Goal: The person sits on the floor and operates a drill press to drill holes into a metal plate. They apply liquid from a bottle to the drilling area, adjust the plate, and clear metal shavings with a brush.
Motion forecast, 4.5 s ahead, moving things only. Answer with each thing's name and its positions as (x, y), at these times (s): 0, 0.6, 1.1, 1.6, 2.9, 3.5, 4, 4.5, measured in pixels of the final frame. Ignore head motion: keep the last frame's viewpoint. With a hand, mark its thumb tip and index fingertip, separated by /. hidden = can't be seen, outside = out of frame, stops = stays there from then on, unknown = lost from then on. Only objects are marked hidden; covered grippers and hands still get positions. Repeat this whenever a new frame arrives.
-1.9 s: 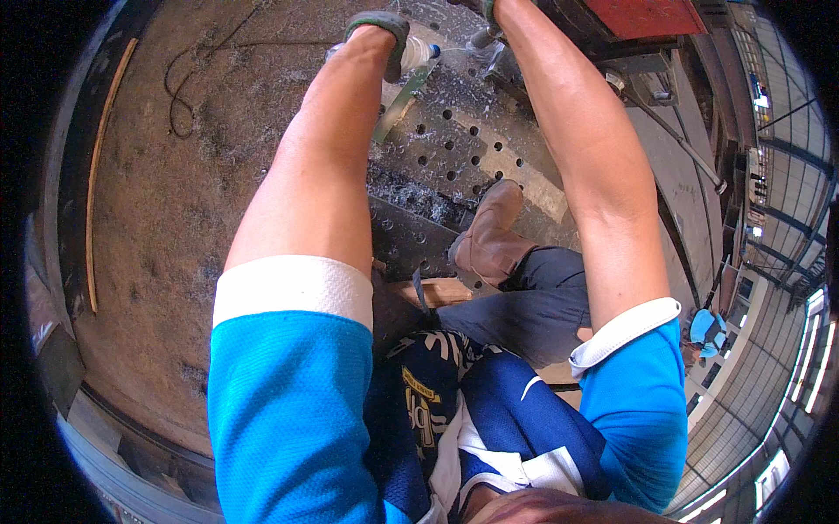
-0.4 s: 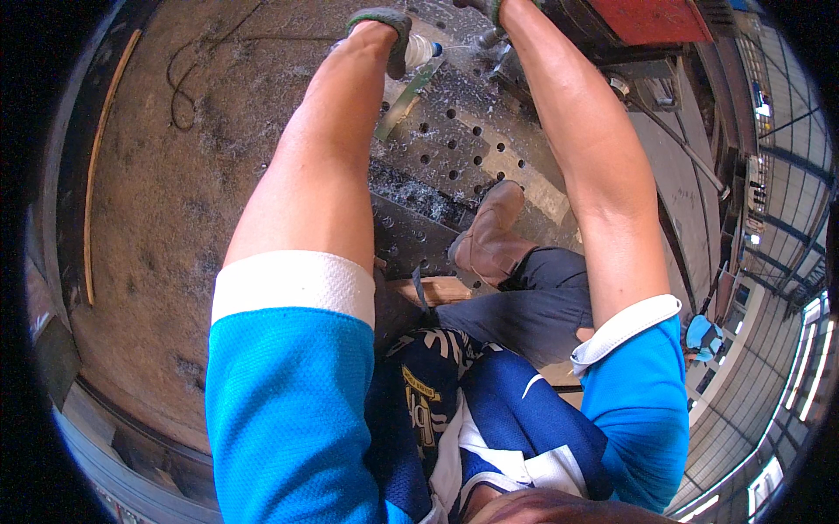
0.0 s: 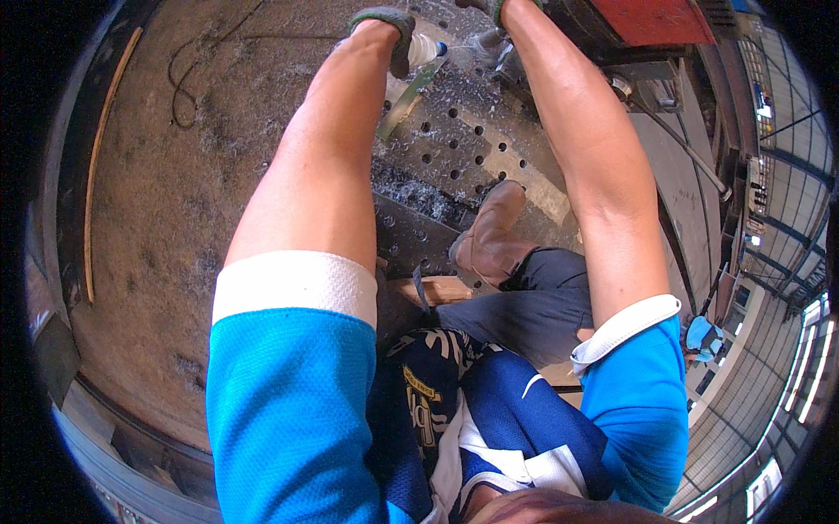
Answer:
metal drill press feed handle: (673, 134) (672, 131) (670, 132) (666, 131) (674, 134) (586, 65) (532, 34) (426, 2)
left hand: (411, 64)/(406, 29) (406, 70)/(401, 32) (407, 75)/(402, 36) (403, 76)/(397, 36) (393, 75)/(393, 34) (397, 77)/(399, 37) (496, 155)/(499, 129) (342, 142)/(328, 125)

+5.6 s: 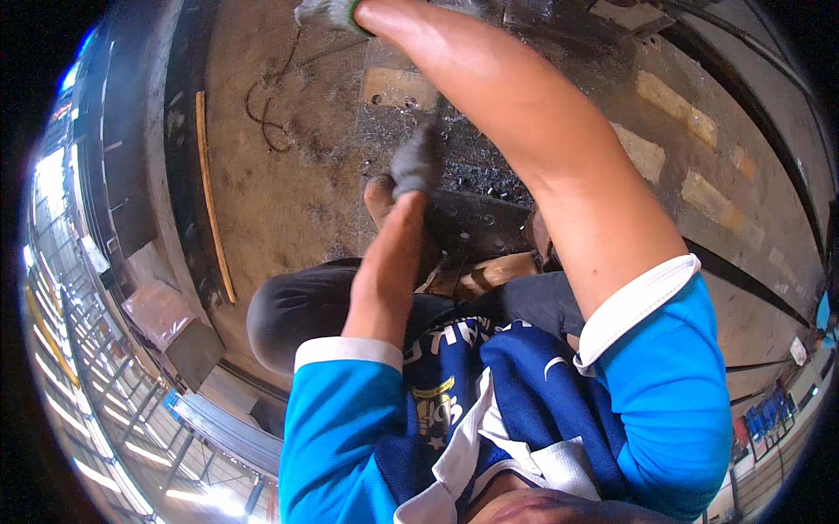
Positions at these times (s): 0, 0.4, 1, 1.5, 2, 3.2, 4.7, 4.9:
flat green metal strip: (434, 115) (352, 116) (305, 94) (446, 17) hidden (288, 103) (497, 41) (441, 20)
left hand: (435, 140)/(431, 136) (383, 139)/(370, 140) (338, 107)/(327, 106) (413, 89)/(395, 80) (381, 102)/(369, 93) (265, 129)/(258, 126) (433, 69)/(431, 64) (403, 59)/(402, 63)
right hand: (292, 20)/(308, 14) (301, 20)/(315, 17) (293, 33)/(297, 22) (284, 37)/(299, 26) (257, 43)/(276, 26) outside (599, 94)/(551, 76) (592, 91)/(559, 79)

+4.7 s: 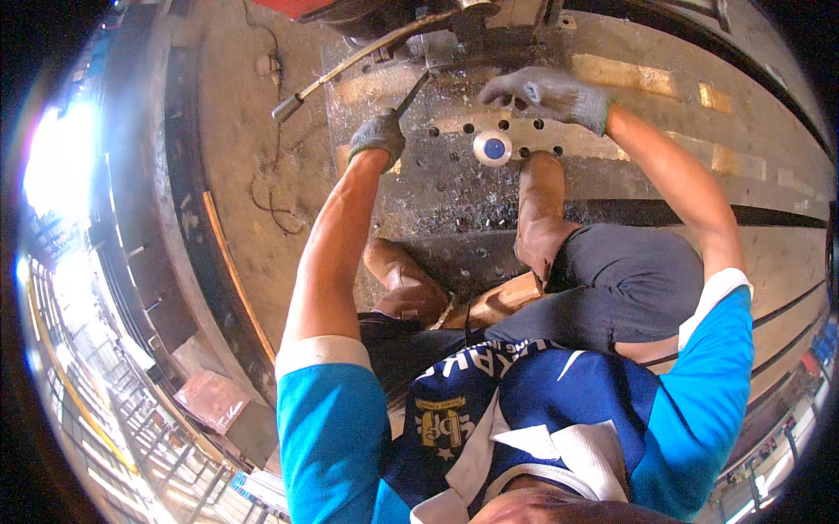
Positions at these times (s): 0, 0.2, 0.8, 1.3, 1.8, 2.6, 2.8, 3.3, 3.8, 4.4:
clear plastic bottle with blue cap: (493, 148) (493, 148) (493, 148) (493, 148) (493, 148) (493, 148) (493, 148) (493, 148) (493, 148) (482, 133)
flat green metal strip: (410, 96) (357, 99) (416, 136) (391, 89) (378, 97) (344, 144) (387, 102) (385, 103) (334, 179) (392, 169)
left hand: (392, 129)/(390, 124) (364, 128)/(365, 131) (398, 161)/(394, 160) (399, 114)/(398, 117) (390, 129)/(388, 131) (343, 174)/(339, 172) (394, 146)/(386, 147) (399, 145)/(393, 141) (359, 195)/(351, 195) (493, 149)/(461, 119)
right hand: (519, 102)/(484, 100) (519, 99)/(497, 99) (531, 92)/(505, 95) (520, 103)/(508, 95) (526, 107)/(515, 92) (532, 106)/(523, 102) (533, 114)/(526, 113) (540, 127)/(529, 123) (532, 143)/(515, 134) (498, 151)/(485, 135)

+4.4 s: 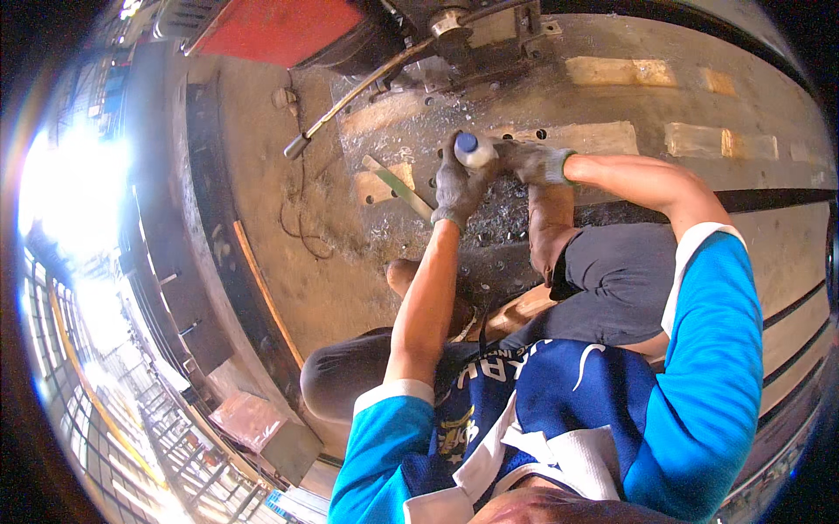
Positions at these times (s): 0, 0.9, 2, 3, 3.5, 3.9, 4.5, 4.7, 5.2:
clear plastic bottle with blue cap: (476, 152) (470, 135) (471, 135) (462, 134) (451, 134) (457, 133) (463, 133) (451, 134) (458, 134)
metal drill press feed handle: (359, 88) (367, 86) (377, 88) (396, 84) (401, 78) (402, 78) (402, 79) (403, 80) (411, 73)
left hand: (494, 165)/(461, 139) (338, 141)/(319, 122) (333, 143)/(321, 111) (341, 141)/(336, 111) (347, 134)/(342, 106) (348, 133)/(346, 104) (349, 136)/(348, 105) stops
right hand: (502, 165)/(488, 151) (455, 120)/(448, 135) (461, 126)/(454, 135) (459, 121)/(459, 127) (453, 124)/(451, 129) (458, 121)/(456, 124) (466, 117)/(464, 119) stops

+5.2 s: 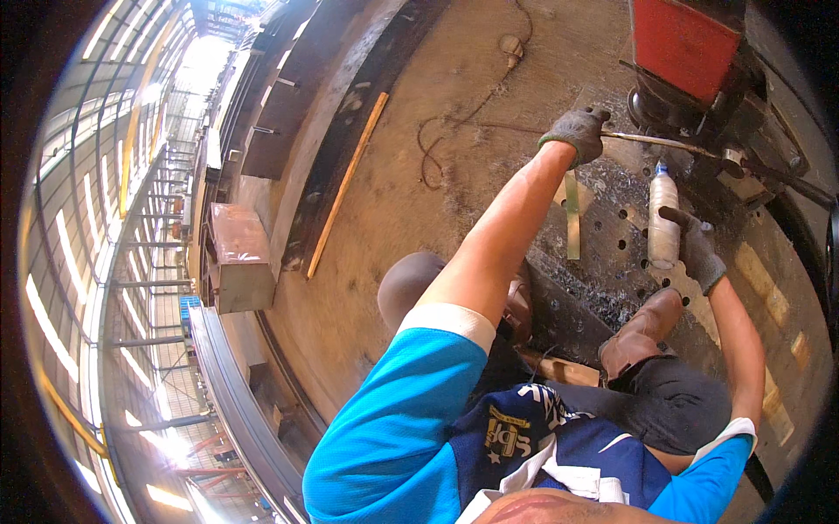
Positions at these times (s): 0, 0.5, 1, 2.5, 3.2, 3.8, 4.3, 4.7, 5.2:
left hand: (590, 138)/(604, 116) (595, 136)/(606, 120) (607, 142)/(603, 139) (611, 146)/(603, 143) (610, 150)/(604, 145) (614, 150)/(606, 147) (612, 148)/(605, 144) (616, 143)/(606, 138) (621, 140)/(609, 136)

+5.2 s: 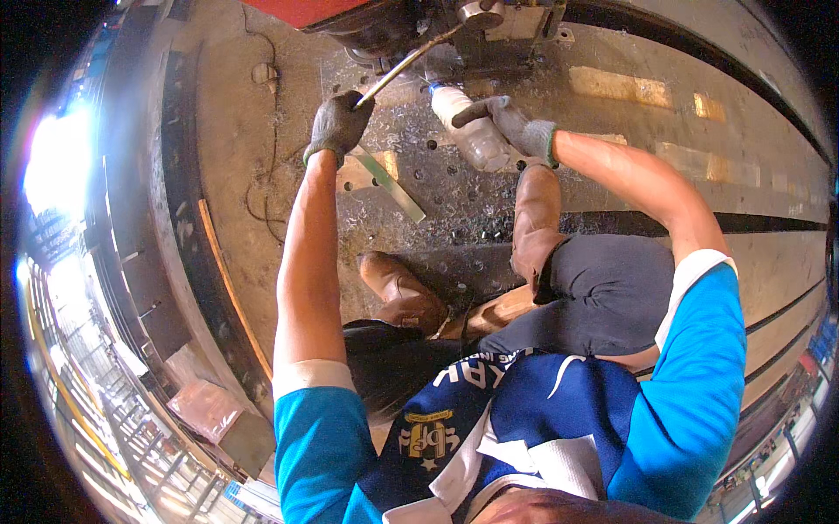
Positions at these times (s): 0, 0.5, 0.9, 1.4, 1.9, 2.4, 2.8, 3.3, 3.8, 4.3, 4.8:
clear plastic bottle with blue cap: (469, 128) (454, 131) (442, 139) (459, 123) (454, 129) (459, 127) (456, 130) (447, 136) (445, 138) stops
metal drill press feed handle: (406, 62) (392, 71) (395, 69) (428, 64) (431, 63) (431, 65) (432, 67) (402, 75) stops
left hand: (369, 99)/(360, 103) (366, 108)/(356, 111) (366, 109)/(360, 111) (383, 113)/(382, 109) (388, 110)/(384, 110) (389, 110)/(386, 109) (387, 113)/(385, 116) (380, 106)/(375, 104) stops
right hand: (473, 102)/(456, 119) (454, 119)/(445, 131) (437, 129)/(435, 137) (471, 114)/(455, 116) (464, 119)/(452, 121) (475, 114)/(458, 119) (468, 121)/(455, 128) (448, 115)/(434, 126) (446, 123)/(432, 131) stops

